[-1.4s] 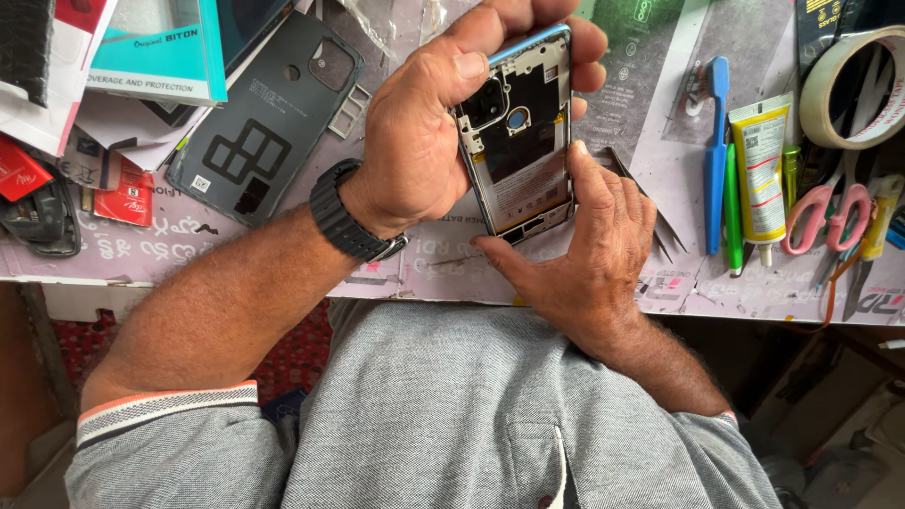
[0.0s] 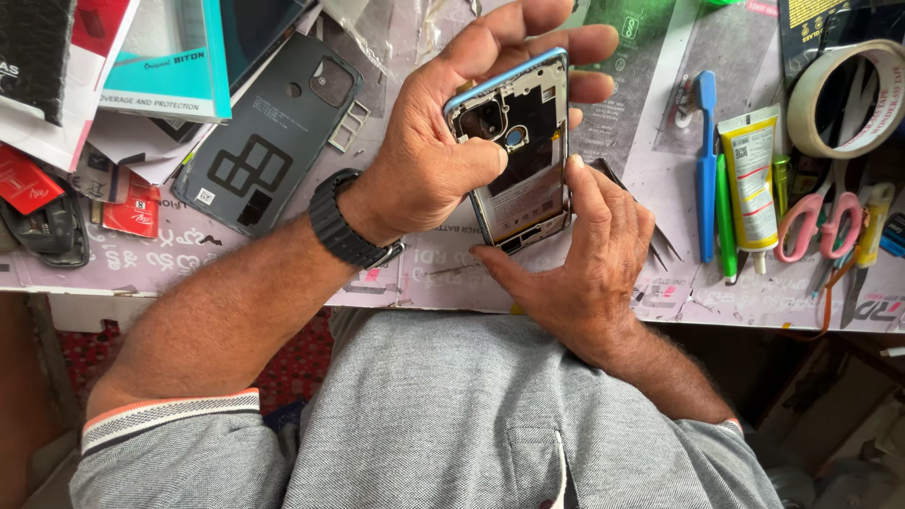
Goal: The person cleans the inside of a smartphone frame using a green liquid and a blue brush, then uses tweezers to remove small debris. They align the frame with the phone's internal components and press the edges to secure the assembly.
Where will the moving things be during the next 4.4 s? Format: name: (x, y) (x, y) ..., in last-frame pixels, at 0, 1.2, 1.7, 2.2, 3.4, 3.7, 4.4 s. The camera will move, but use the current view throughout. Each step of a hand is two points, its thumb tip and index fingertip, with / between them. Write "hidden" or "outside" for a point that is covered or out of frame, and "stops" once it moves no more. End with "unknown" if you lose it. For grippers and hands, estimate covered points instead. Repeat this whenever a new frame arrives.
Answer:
blue smartphone with exposed internals: (515, 153) (567, 203) (602, 253) (617, 286) (579, 201) stops
left hand: (496, 149)/(546, 21) (518, 225)/(588, 114) (558, 301)/(621, 242) (585, 341)/(572, 297) (542, 181)/(546, 156) (536, 178)/(543, 152) (531, 176)/(539, 154)
right hand: (485, 255)/(575, 162) (576, 228)/(591, 167) (626, 270)/(628, 229) (630, 299)/(627, 249) (617, 143)/(619, 146) (607, 134)/(609, 141) (603, 135)/(603, 142)

